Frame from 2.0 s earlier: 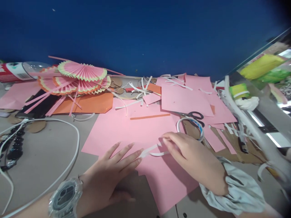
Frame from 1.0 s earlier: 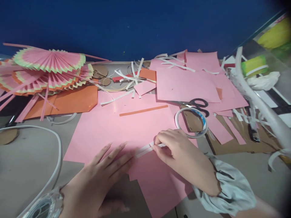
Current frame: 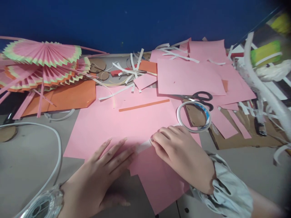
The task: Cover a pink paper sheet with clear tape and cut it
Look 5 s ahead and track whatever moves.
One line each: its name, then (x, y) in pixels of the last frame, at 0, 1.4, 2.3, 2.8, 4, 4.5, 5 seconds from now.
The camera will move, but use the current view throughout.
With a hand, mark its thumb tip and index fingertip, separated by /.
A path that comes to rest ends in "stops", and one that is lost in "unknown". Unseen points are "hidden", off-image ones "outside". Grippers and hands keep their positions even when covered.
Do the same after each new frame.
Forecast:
pink paper sheet with tape along its edge: (159, 171) (160, 174) (160, 178) (161, 168) (160, 169) stops
roll of tape: (193, 116) (193, 116) (193, 116) (188, 119) (186, 112) stops
left hand: (128, 200)/(135, 156) (129, 201)/(137, 155) (142, 189)/(143, 150) (151, 190)/(146, 146) (148, 191)/(145, 145) (149, 202)/(150, 153) (150, 202)/(147, 150)
right hand: (158, 141)/(157, 145) (156, 140)/(159, 140) (157, 137)/(161, 141) (186, 119)/(185, 121) (187, 125)/(193, 128) (168, 132)/(169, 132) (163, 132)/(173, 135)

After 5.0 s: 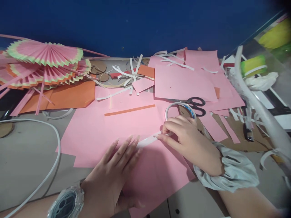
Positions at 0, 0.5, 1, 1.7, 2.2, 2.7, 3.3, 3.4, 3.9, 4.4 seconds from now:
pink paper sheet with tape along its edge: (152, 171) (152, 171) (152, 170) (153, 172) (153, 177) (153, 175) (155, 175) (155, 175) (143, 178) (146, 175)
roll of tape: (181, 116) (179, 115) (179, 114) (181, 115) (185, 115) (186, 115) (190, 115) (189, 115) (186, 122) (185, 122)
left hand: (142, 202)/(142, 150) (142, 195)/(140, 149) (141, 195)/(139, 151) (142, 196)/(140, 150) (154, 179)/(154, 140) (121, 198)/(125, 160) (142, 181)/(150, 150) (143, 182)/(149, 150) (134, 185)/(140, 154) (153, 186)/(154, 147)
right hand: (158, 134)/(167, 137) (159, 134)/(167, 138) (159, 134)/(166, 138) (157, 133)/(165, 137) (158, 134)/(162, 135) (157, 134)/(163, 136) (167, 128)/(166, 135) (169, 127)/(167, 133) (161, 137)/(158, 136) (157, 135)/(163, 139)

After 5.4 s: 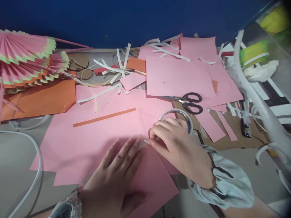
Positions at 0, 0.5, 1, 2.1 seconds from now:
pink paper sheet with tape along its edge: (139, 180) (139, 182) (139, 184) (138, 190)
roll of tape: (176, 122) (176, 124) (177, 124) (182, 126)
left hand: (145, 192)/(144, 152) (145, 192)/(142, 149) (146, 191)/(142, 147) (137, 175)/(140, 147)
right hand: (148, 139)/(156, 142) (150, 138)/(156, 143) (151, 137)/(153, 136) (155, 142)/(158, 142)

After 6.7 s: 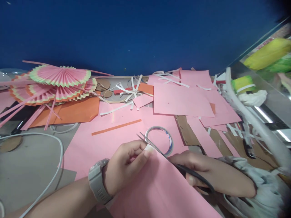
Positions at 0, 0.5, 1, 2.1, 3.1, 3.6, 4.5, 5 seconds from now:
pink paper sheet with tape along its edge: (157, 191) (157, 192) (157, 192) (178, 217) (160, 201) (159, 203) (159, 213) (140, 184)
roll of tape: (159, 141) (159, 141) (159, 141) (159, 141) (159, 141) (159, 141) (157, 142) (210, 120)
black-handled scissors: (175, 165) (175, 165) hidden hidden (179, 131) (194, 124) (203, 127) (203, 127)
left hand: (150, 149)/(144, 162) (151, 149)/(144, 161) (150, 148)/(142, 162) (170, 212)/(172, 212) (157, 162)/(151, 170) (160, 172)/(159, 149) (166, 205)/(177, 184) (165, 212)/(172, 196)

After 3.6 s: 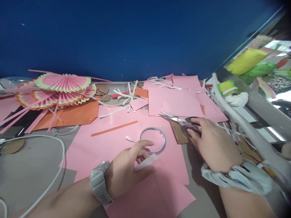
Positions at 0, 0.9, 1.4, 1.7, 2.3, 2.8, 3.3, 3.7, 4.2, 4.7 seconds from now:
pink paper sheet with tape along its edge: (154, 195) (153, 203) (137, 181) (152, 175) (135, 179) (135, 179) (135, 179) (137, 177) (153, 177) (153, 177)
roll of tape: (153, 140) (152, 141) (194, 118) (169, 129) (161, 131) (160, 132) (162, 130) (168, 127) (165, 128) (160, 132)
left hand: (154, 167)/(154, 146) (160, 196)/(168, 176) (159, 205)/(166, 189) (165, 208)/(174, 187) (127, 143)/(126, 142) (130, 141)/(130, 136) (122, 136)/(115, 147) (151, 198)/(144, 160) (124, 129)/(130, 134) (130, 130)/(128, 139)
right hand: (193, 128)/(191, 121) (152, 157)/(153, 155) (198, 131)/(199, 130) (173, 146)/(174, 148) (170, 147)/(164, 149) (169, 148)/(162, 150) (170, 146)/(166, 148) (173, 141)/(170, 143) (172, 145)/(167, 147) (169, 146)/(163, 151)

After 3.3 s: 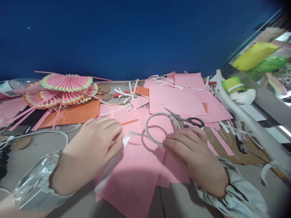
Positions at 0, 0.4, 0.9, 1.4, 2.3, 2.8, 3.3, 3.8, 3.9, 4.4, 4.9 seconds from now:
pink paper sheet with tape along its edge: (134, 174) (137, 174) (152, 174) (152, 174) (152, 174) (152, 174) (152, 174) (152, 174) (147, 178) (148, 179) (152, 181)
roll of tape: (162, 128) (168, 125) (165, 126) (160, 130) (162, 129) (180, 122) (195, 131) (180, 137) stops
left hand: (121, 134)/(114, 144) (151, 195)/(144, 158) (122, 126)/(129, 131) (130, 128)/(128, 137) (130, 133)/(128, 138) (127, 136)/(124, 145) (126, 148)/(119, 158) (131, 171)/(125, 184) (131, 169)/(124, 184) (122, 201)/(131, 165) (136, 212)/(142, 168)
right hand: (169, 144)/(165, 146) (172, 138)/(169, 141) (172, 143)/(166, 145) (168, 144)/(162, 149) (170, 143)/(165, 148) (182, 133)/(184, 134) (206, 149)/(198, 145) (156, 164)/(147, 149) (142, 167)/(138, 164) (143, 162)/(145, 169) (137, 158)/(141, 165)

